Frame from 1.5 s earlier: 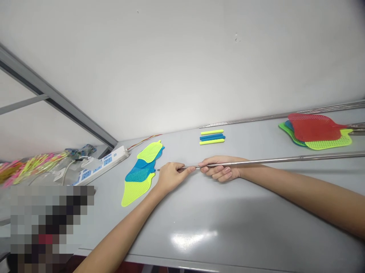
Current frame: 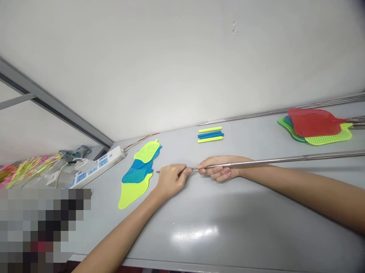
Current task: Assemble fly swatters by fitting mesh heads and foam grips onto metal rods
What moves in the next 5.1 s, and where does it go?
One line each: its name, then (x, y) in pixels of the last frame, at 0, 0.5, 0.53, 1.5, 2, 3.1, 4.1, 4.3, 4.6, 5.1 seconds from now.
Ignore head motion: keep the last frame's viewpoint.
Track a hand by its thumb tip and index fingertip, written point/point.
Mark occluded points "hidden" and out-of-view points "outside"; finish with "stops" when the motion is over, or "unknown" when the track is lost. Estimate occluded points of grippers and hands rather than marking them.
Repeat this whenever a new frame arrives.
left hand: (190, 168)/(183, 180) (190, 168)/(182, 178) (190, 168)/(182, 178) (189, 171)/(174, 178) (189, 170)/(174, 179) (189, 169)/(174, 180) (189, 169)/(177, 182) (189, 170)/(178, 182) (189, 170)/(177, 181) (193, 172)/(175, 181)

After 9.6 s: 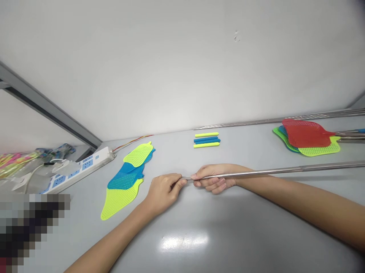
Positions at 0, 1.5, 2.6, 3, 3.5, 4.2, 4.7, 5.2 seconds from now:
long silver metal rod: (268, 171) (270, 179) (269, 174) (270, 170) (271, 177) (271, 184) (271, 183) (270, 190)
left hand: (185, 180)/(176, 191) (188, 181)/(176, 188) (187, 181)/(184, 190) (185, 182)/(185, 189) (187, 180)/(186, 187) (184, 175)/(175, 185) (183, 179)/(171, 189) (184, 180)/(168, 188)

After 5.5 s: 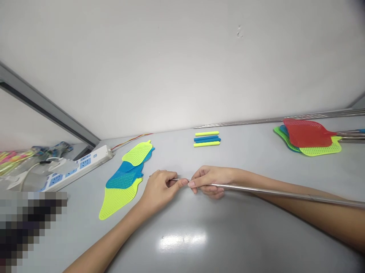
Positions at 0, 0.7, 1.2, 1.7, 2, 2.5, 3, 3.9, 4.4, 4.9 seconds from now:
long silver metal rod: (270, 193) (269, 187) (270, 185) (270, 177) (270, 169) (270, 153) (271, 150) (265, 161) (265, 167) (266, 158)
left hand: (185, 180)/(170, 189) (186, 181)/(177, 192) (188, 182)/(181, 194) (187, 181)/(183, 192) (185, 178)/(180, 191) (182, 174)/(174, 187) (184, 175)/(179, 185) (169, 178)/(172, 184) (173, 182)/(175, 189) (178, 179)/(177, 189)
right hand: (192, 184)/(198, 195) (193, 184)/(196, 195) (193, 182)/(196, 195) (193, 179)/(195, 192) (193, 173)/(193, 186) (191, 173)/(183, 174) (190, 168)/(189, 184) (192, 169)/(192, 187) (191, 176)/(191, 192) (190, 173)/(191, 189)

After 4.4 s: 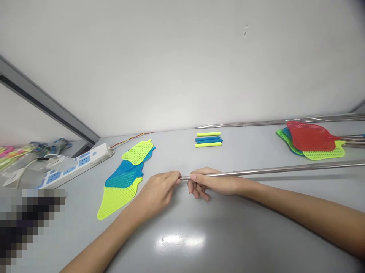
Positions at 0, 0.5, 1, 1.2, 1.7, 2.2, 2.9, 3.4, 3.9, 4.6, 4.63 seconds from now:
long silver metal rod: (269, 170) (271, 161) (272, 159) (272, 158) (272, 160) (272, 160) (272, 157) (273, 153) (271, 160) (266, 161) (265, 162)
left hand: (174, 182)/(176, 190) (179, 180)/(177, 189) (180, 179)/(178, 189) (180, 179)/(178, 189) (180, 179)/(178, 189) (184, 180)/(181, 189) (185, 179)/(181, 189) (185, 179)/(182, 189) (182, 176)/(177, 185) (174, 173)/(174, 180) (174, 174)/(174, 181)
right hand: (193, 177)/(193, 194) (192, 174)/(192, 191) (191, 172)/(191, 189) (191, 172)/(190, 189) (192, 173)/(191, 189) (192, 173)/(189, 188) (191, 172)/(188, 188) (192, 170)/(188, 188) (192, 169)/(186, 187) (195, 167)/(191, 185) (195, 167)/(192, 186)

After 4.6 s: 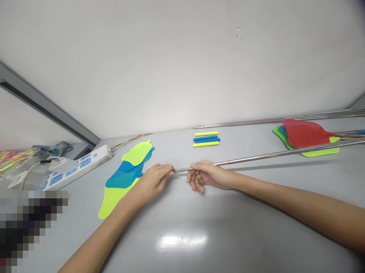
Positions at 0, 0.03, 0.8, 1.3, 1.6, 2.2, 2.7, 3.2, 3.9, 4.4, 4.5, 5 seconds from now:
long silver metal rod: (260, 158) (260, 159) (257, 164) (256, 163) (255, 164) (256, 164) (257, 158) (259, 154) (260, 153) (255, 158) (257, 159) (260, 157)
left hand: (172, 172)/(172, 179) (172, 173)/(172, 180) (173, 178)/(173, 186) (173, 179)/(173, 188) (173, 179)/(173, 188) (175, 180)/(175, 188) (177, 178)/(173, 189) (177, 176)/(174, 186) (178, 176)/(176, 185) (173, 170)/(172, 174) (173, 171)/(172, 175) (174, 171)/(172, 178)
right hand: (192, 166)/(189, 184) (192, 166)/(189, 184) (192, 170)/(191, 189) (192, 171)/(191, 191) (191, 171)/(190, 191) (191, 172)/(189, 192) (191, 169)/(189, 190) (191, 167)/(189, 185) (193, 168)/(189, 183) (195, 163)/(191, 177) stops

